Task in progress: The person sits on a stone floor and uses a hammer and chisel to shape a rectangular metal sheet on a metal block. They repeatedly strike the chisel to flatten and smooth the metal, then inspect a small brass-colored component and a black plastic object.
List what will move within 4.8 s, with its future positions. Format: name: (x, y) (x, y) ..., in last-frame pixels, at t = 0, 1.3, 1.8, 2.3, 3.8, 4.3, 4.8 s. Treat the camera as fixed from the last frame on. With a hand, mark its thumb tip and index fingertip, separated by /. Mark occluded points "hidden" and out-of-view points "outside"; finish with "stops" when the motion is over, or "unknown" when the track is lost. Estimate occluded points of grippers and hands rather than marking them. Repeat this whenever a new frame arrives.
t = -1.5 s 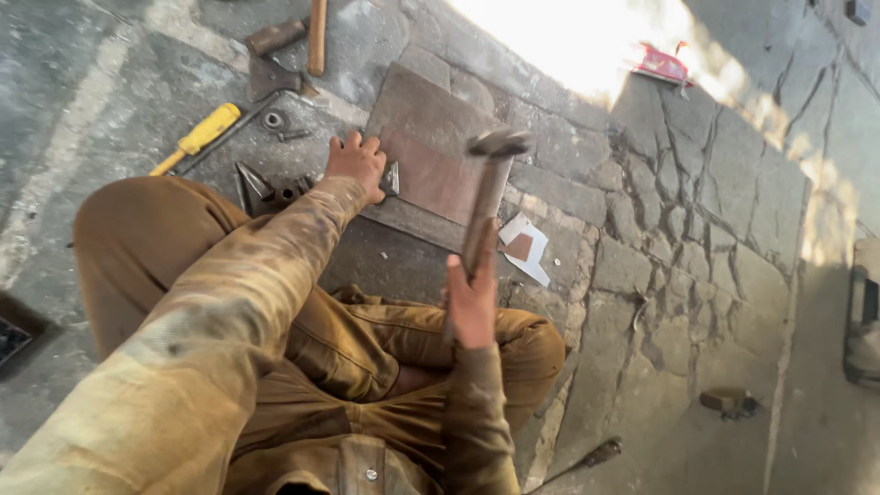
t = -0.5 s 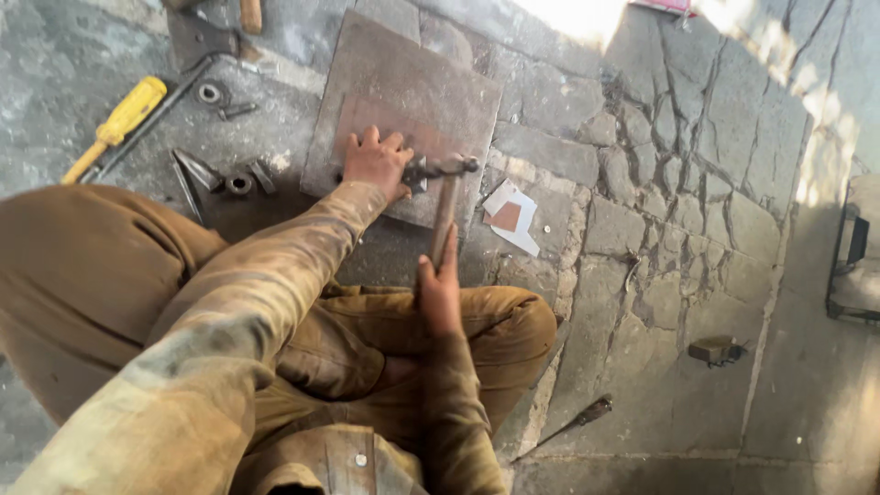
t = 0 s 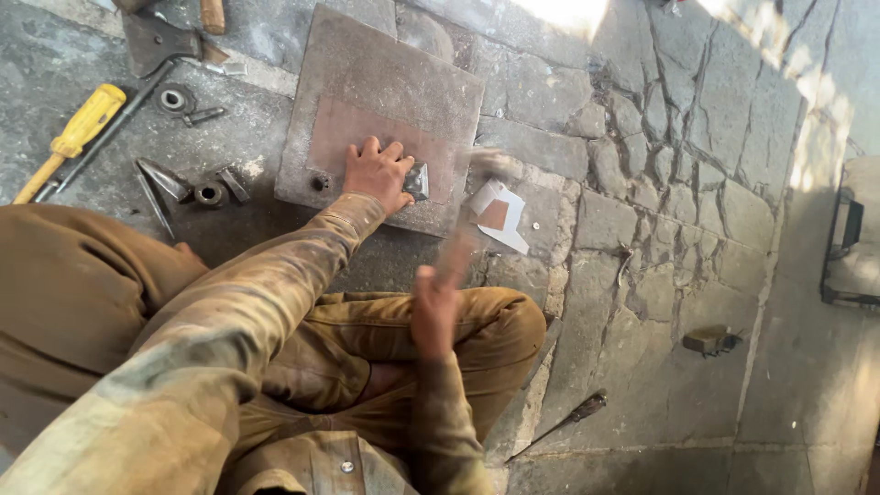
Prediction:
ball-peen hammer with dark handle: (465, 231) (491, 177) (459, 202) (367, 332) (356, 322) stops
large rectangular metal sheet: (382, 151) (382, 151) (382, 151) (404, 167) (395, 179) (395, 171) (395, 171)
small dark steel block: (414, 180) (424, 150) (414, 122) (344, 257) stops
left hand: (409, 205)/(405, 164) (420, 169)/(411, 131) (411, 154)/(400, 115) (381, 209)/(386, 172) (366, 157)/(365, 159) (214, 93)/(219, 74) outside
right hand: (434, 268)/(483, 232) (470, 227)/(517, 191) (446, 245)/(480, 209) (388, 385)/(386, 340) (409, 236)/(404, 221) (430, 212)/(446, 196) (457, 207)/(464, 193)

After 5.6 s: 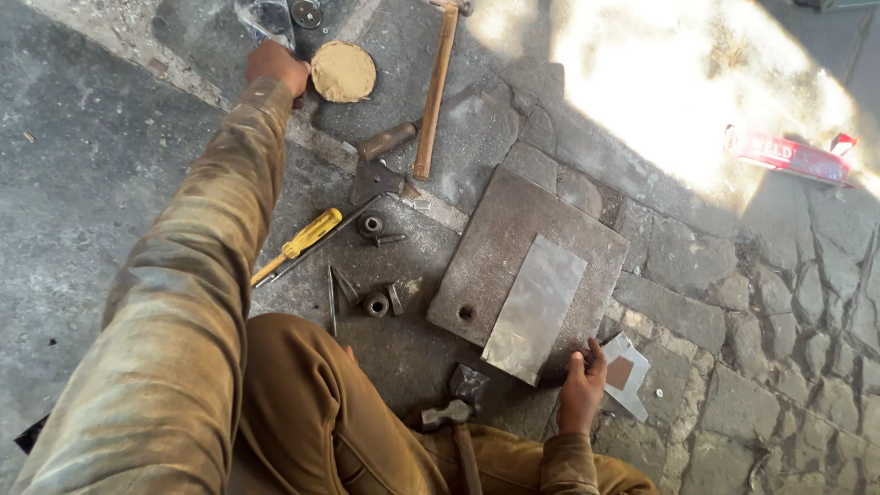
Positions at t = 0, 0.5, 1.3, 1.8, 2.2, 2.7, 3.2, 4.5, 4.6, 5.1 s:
round tin of yellow paste: (342, 71) (319, 73) (405, 246) (396, 255) stops
small brass lock component: hidden hidden hidden (310, 278) (307, 263) (334, 260) (339, 265) outside outside outside
left hand: (307, 63)/(292, 70) (292, 69)/(286, 73) (392, 216)/(383, 207) (317, 274)/(304, 250) (336, 266)/(323, 248) (331, 270)/(335, 250) (339, 278)/(339, 255) outside outside outside
right hand: (577, 355)/(589, 340) (380, 276)/(392, 236) (416, 378)/(398, 355) (421, 285)/(389, 260) (416, 276)/(386, 253) (425, 258)/(406, 237) (432, 255)/(412, 232) outside outside outside

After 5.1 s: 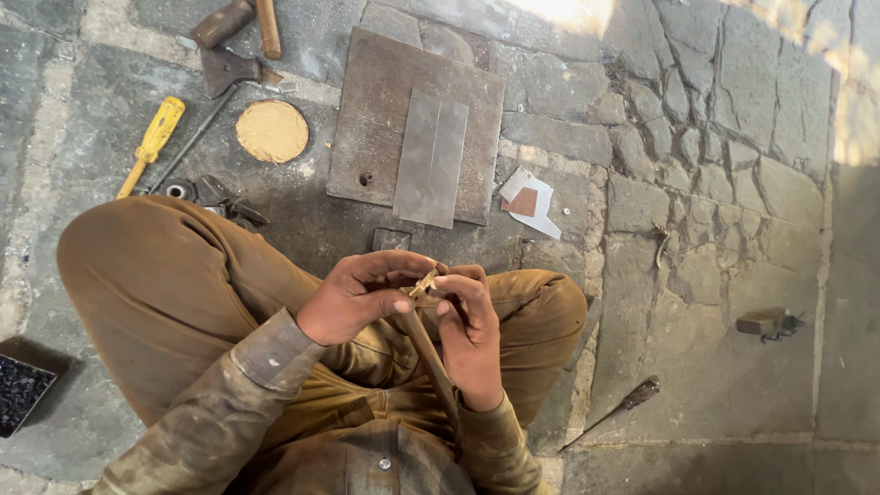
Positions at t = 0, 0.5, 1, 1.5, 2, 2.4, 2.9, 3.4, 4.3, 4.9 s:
small brass lock component: (422, 285) (421, 282) (410, 275) (412, 275) (414, 274) (417, 279) (416, 281) (416, 284) (424, 272) (454, 135)
left hand: (407, 304)/(425, 265) (404, 302)/(422, 258) (403, 301)/(406, 254) (404, 302)/(406, 254) (401, 301)/(407, 254) (401, 304)/(411, 256) (402, 305)/(411, 259) (401, 303)/(421, 265) (413, 292)/(414, 274) (450, 142)/(448, 126)
right hand: (441, 306)/(437, 283) (445, 305)/(440, 281) (431, 318)/(419, 281) (435, 320)/(418, 284) (442, 315)/(425, 281) (448, 306)/(430, 278) (452, 300)/(433, 277) (451, 302)/(424, 282) (412, 303)/(433, 260) (462, 153)/(484, 106)

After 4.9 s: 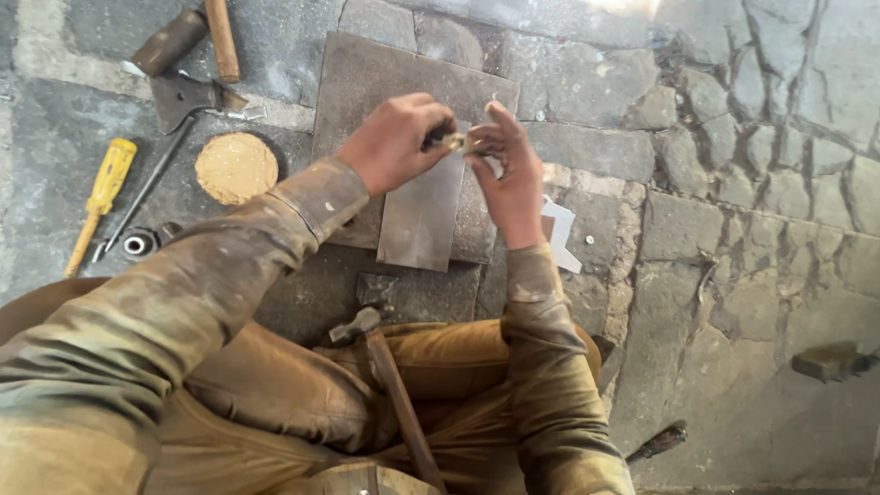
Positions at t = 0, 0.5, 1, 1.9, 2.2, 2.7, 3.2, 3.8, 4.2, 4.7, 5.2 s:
large rectangular metal sheet: (421, 203) (421, 203) (421, 203) (421, 203) (421, 203) (421, 203) (427, 185) (394, 172) hidden hidden hidden
small brass lock component: (455, 142) (432, 168) (428, 169) (426, 171) (426, 170) (426, 170) (465, 209) (488, 262) (565, 276) (626, 273) (615, 264)
notched sheet-metal scraps with brown piece: (560, 234) (560, 234) (560, 234) (560, 234) (560, 234) (560, 234) (560, 234) (560, 234) (560, 234) (560, 234) (538, 223)
left hand: (449, 151)/(448, 130) (419, 176)/(422, 160) (419, 177)/(418, 163) (417, 174)/(415, 165) (409, 167)/(410, 168) (409, 163)/(410, 167) (390, 195)/(371, 193) (336, 155)/(334, 144) (319, 165)/(321, 122) (295, 159)/(291, 121) (489, 216)/(528, 173)
right hand: (465, 160)/(494, 105) (441, 180)/(449, 128) (435, 182)/(446, 131) (436, 183)/(445, 124) (435, 180)/(442, 112) (439, 179)/(437, 113) (464, 219)/(514, 178) (483, 276)/(521, 233) (562, 302)/(612, 278) (612, 282)/(653, 288) (612, 275)/(643, 275)

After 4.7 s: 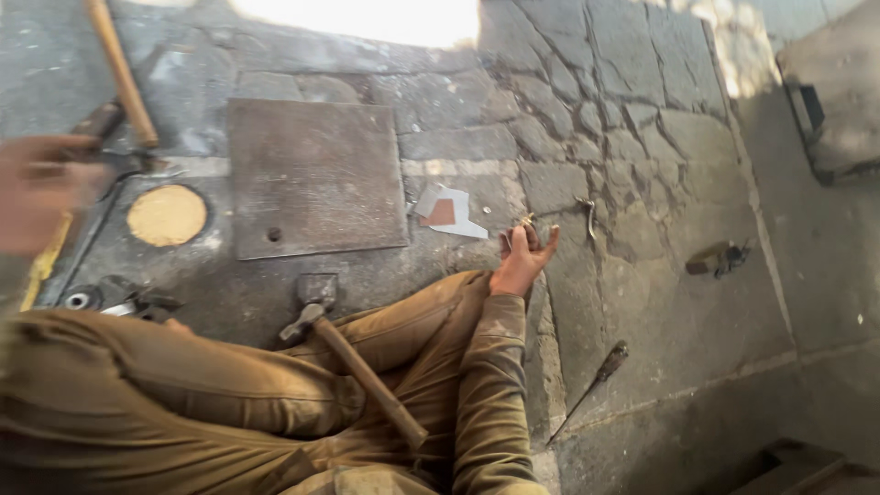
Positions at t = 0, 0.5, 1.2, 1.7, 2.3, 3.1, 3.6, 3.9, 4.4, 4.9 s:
small brass lock component: (527, 223) (513, 217) (514, 212) (512, 212) (486, 209) (311, 272) (243, 268) (243, 263) (246, 268) (247, 270)
notched sheet-metal scraps with brown piece: (450, 213) (445, 208) (450, 244) (445, 258) stops
small rectangular metal strip: hidden hidden (439, 200) (444, 197) (326, 180) (333, 189) stops
left hand: (222, 187)/(213, 164) (411, 217)/(429, 174) (438, 249)/(431, 222) (432, 202)/(429, 181) (332, 157)/(329, 145) (289, 303)/(282, 257) (258, 287)/(232, 247) (258, 287)/(233, 244) (259, 291)/(236, 248) (258, 293)/(242, 249)
right hand: (517, 231)/(553, 228) (512, 224)/(540, 220) (512, 219)/(540, 213) (512, 221)/(541, 213) (489, 221)/(512, 204) (337, 273)/(326, 248) (211, 247)/(166, 236) (205, 245)/(164, 238) (204, 229)/(156, 215) (203, 222)/(160, 210)

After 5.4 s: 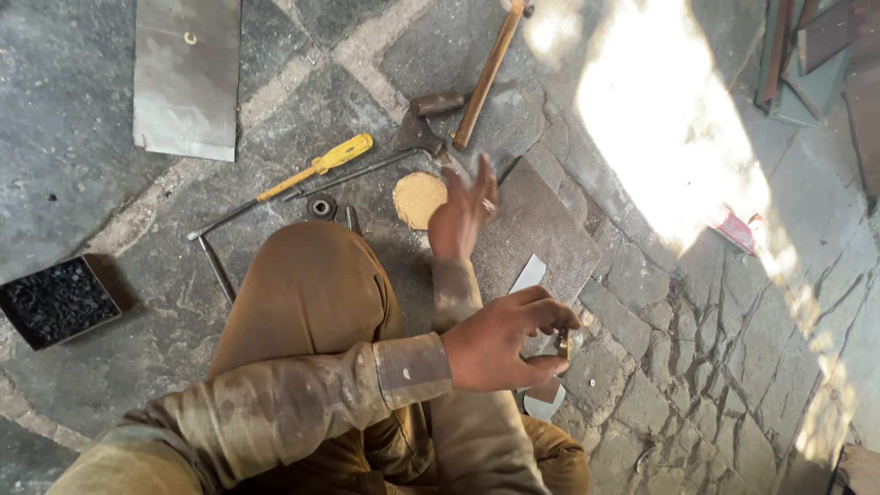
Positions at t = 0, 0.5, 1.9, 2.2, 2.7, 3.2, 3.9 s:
small brass lock component: (564, 344) (576, 374) (591, 449) (599, 450) (631, 451) (622, 444) (617, 454)
left hand: (562, 366)/(578, 325) (571, 374)/(587, 356) (599, 434)/(599, 434) (604, 438)/(612, 428) (612, 470)/(639, 423) (604, 459)/(629, 414) (604, 459)/(624, 426)
right hand: (458, 209)/(441, 174) (574, 376)/(608, 360) (614, 481)/(623, 468) (619, 478)/(630, 465) (585, 488)/(640, 470) (584, 488)/(626, 459) (608, 487)/(623, 458)

